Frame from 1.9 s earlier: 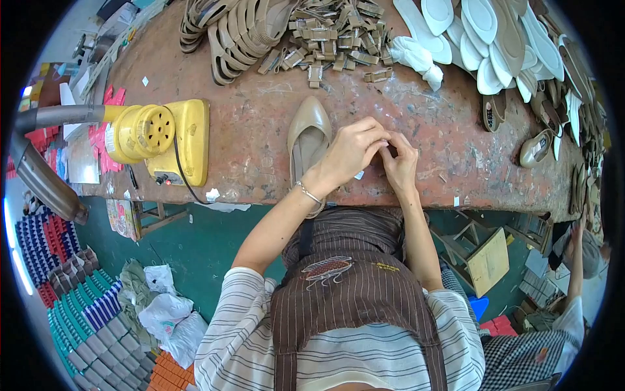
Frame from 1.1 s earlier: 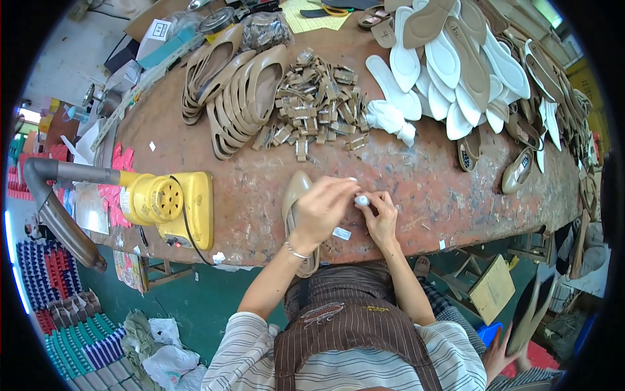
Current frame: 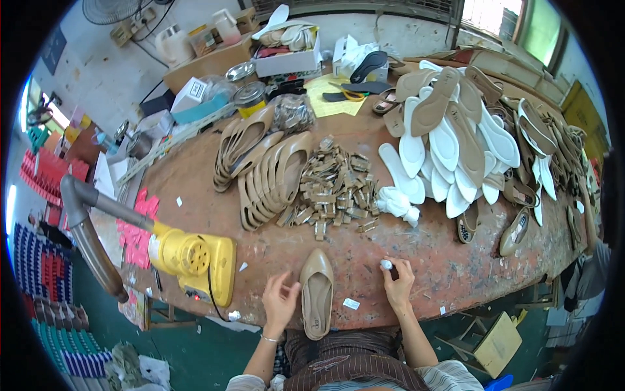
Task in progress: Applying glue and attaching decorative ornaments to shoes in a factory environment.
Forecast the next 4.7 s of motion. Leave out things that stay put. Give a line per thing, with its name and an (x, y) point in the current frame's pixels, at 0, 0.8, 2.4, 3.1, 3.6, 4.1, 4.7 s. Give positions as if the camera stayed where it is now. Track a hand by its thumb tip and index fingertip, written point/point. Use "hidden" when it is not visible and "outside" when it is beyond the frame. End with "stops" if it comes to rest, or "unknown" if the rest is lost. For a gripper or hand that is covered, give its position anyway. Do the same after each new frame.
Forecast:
small white glue bottle: (386, 265) (405, 251) (405, 251) hidden hidden hidden hidden
left hand: (298, 286)/(288, 273) (291, 293)/(287, 283) (280, 280)/(281, 268) (363, 273)/(365, 268) (462, 348)/(457, 346) outside outside
right hand: (385, 267)/(388, 260) (405, 276)/(421, 258) (404, 302)/(411, 293) (415, 345)/(431, 350) outside outside outside

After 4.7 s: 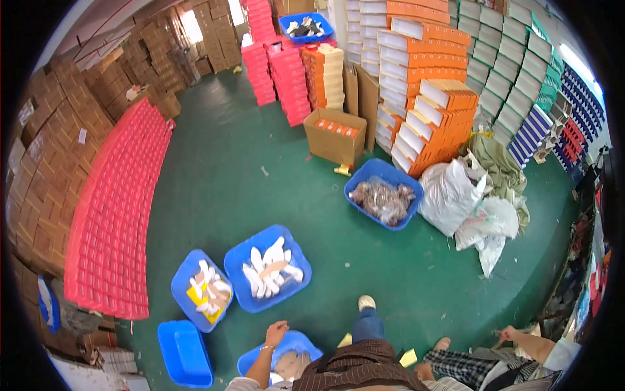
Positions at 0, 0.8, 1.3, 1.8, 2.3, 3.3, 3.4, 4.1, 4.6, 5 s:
dark leopard-print insole: hidden hidden hidden (320, 28) (320, 28) (317, 33) (317, 34) (303, 60) (297, 100) (335, 122)
left hand: (287, 326)/(287, 323) (265, 236)/(266, 236) (245, 166)/(245, 167) (244, 137)/(245, 140) (244, 108)/(245, 109) (297, 33)/(300, 30) (306, 36)/(309, 33) (305, 52)/(308, 55) (295, 93)/(296, 98) (334, 114)/(335, 119)
right hand: (413, 359)/(412, 360) (338, 154)/(339, 155) (326, 124)/(329, 128) (285, 55)/(286, 56) (304, 34)/(306, 35) (308, 31)/(309, 30) (311, 30)/(312, 29) (288, 61)/(295, 63) (253, 44)/(255, 39) (273, 30)/(271, 25)

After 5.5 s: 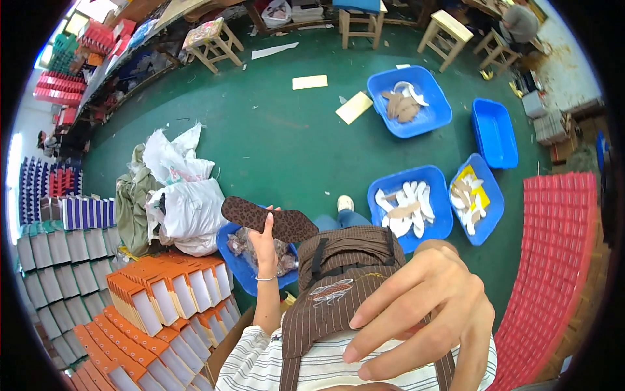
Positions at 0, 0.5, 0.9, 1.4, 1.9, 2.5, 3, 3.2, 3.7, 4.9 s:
dark leopard-print insole: (270, 220) (252, 78) (288, 7) outside outside outside outside outside outside outside
left hand: (268, 215)/(268, 207) (250, 61)/(255, 62) outside/(292, 4) outside outside outside outside outside outside outside
right hand: (396, 334)/outside (349, 35)/(348, 35) (372, 45)/(375, 47) outside outside outside outside outside outside outside

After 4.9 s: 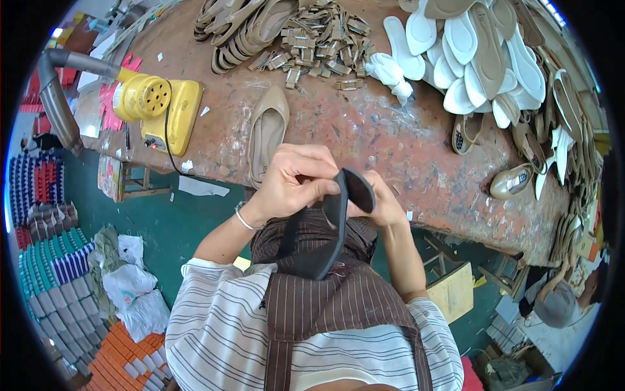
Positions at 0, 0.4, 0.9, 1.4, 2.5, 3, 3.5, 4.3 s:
small white glue bottle: hidden hidden (263, 224) (262, 187) (264, 202) (257, 184) (281, 143) (398, 136)
dark leopard-print insole: (338, 215) (311, 202) (255, 234) (220, 202) (239, 217) (254, 204) (289, 198) hidden
left hand: (338, 190)/(341, 181) (307, 150)/(304, 143) (247, 182)/(264, 185) (225, 138)/(236, 141) (233, 186)/(255, 181) (253, 173)/(259, 168) (260, 111)/(269, 123) (311, 28)/(303, 13)
right hand: (340, 205)/(332, 194) (315, 175)/(316, 161) (277, 216)/(264, 213) (275, 190)/(264, 186) (272, 200)/(270, 189) (277, 179)/(263, 182) (298, 157)/(277, 169) (391, 148)/(396, 139)

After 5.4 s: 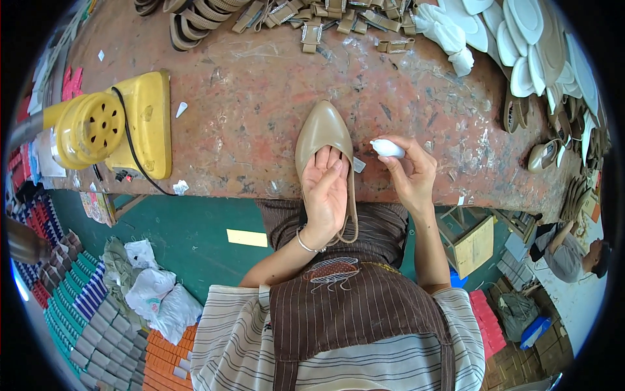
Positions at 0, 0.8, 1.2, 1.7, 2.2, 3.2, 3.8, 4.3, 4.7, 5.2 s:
small white glue bottle: (388, 149) (365, 140) (363, 138) (361, 137) (362, 137) (418, 110) (444, 98) stops
beige pointed slingback shoe: (325, 154) (324, 147) (324, 146) (324, 146) (325, 147) (325, 148) (325, 149) (324, 153) (321, 148) (217, 145)
beige bow ornament with rhinestone buckle: (394, 46) (394, 46) (394, 46) (394, 46) (394, 46) (394, 46) (378, 86) (332, 129) (326, 127) (219, 129)
left hand: (338, 163)/(326, 141) (351, 166)/(334, 127) (351, 167)/(336, 127) (350, 166)/(337, 128) (351, 163)/(338, 126) (344, 164)/(331, 129) (333, 157)/(331, 141) (336, 153)/(341, 135) (333, 131)/(342, 128) (213, 131)/(217, 119)
right hand: (381, 155)/(384, 139) (369, 148)/(367, 131) (369, 147)/(368, 129) (368, 145)/(366, 130) (370, 146)/(368, 132) (420, 98)/(422, 72) (391, 102)/(389, 80) (352, 143)/(345, 119) (350, 142)/(341, 117) outside

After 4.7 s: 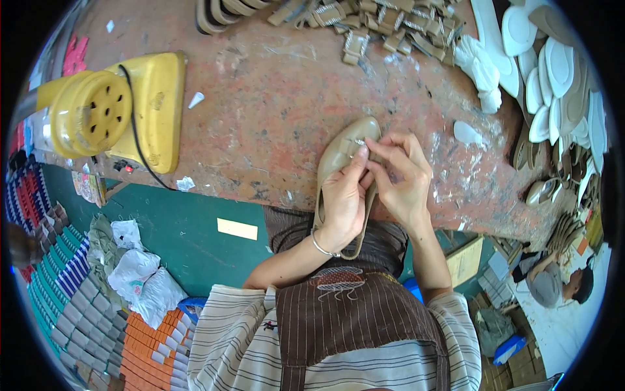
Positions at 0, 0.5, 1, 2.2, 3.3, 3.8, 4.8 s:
small white glue bottle: (468, 134) (468, 134) (468, 134) (468, 134) (464, 133) (428, 170) (419, 166)
beige pointed slingback shoe: (344, 166) (240, 150) (210, 132) (199, 161) stops
beige bow ornament with rhinestone buckle: (353, 147) (238, 133) (203, 112) (189, 119) stops
beige pointed slingback shoe: hidden outside outside (340, 159) (313, 166) stops
beige pointed slingback shoe: hidden hidden hidden (373, 159) (374, 179) (378, 173) (376, 172)
left hand: (358, 151)/(366, 148) (234, 134)/(239, 120) (205, 121)/(207, 111) (318, 158)/(309, 136) (379, 201)/(379, 171) (390, 185)/(390, 162) (393, 179)/(390, 166)
right hand: (374, 164)/(371, 140) outside outside (373, 243)/(379, 239) (449, 137)/(467, 129) (418, 173)/(425, 160) (413, 175)/(418, 164)

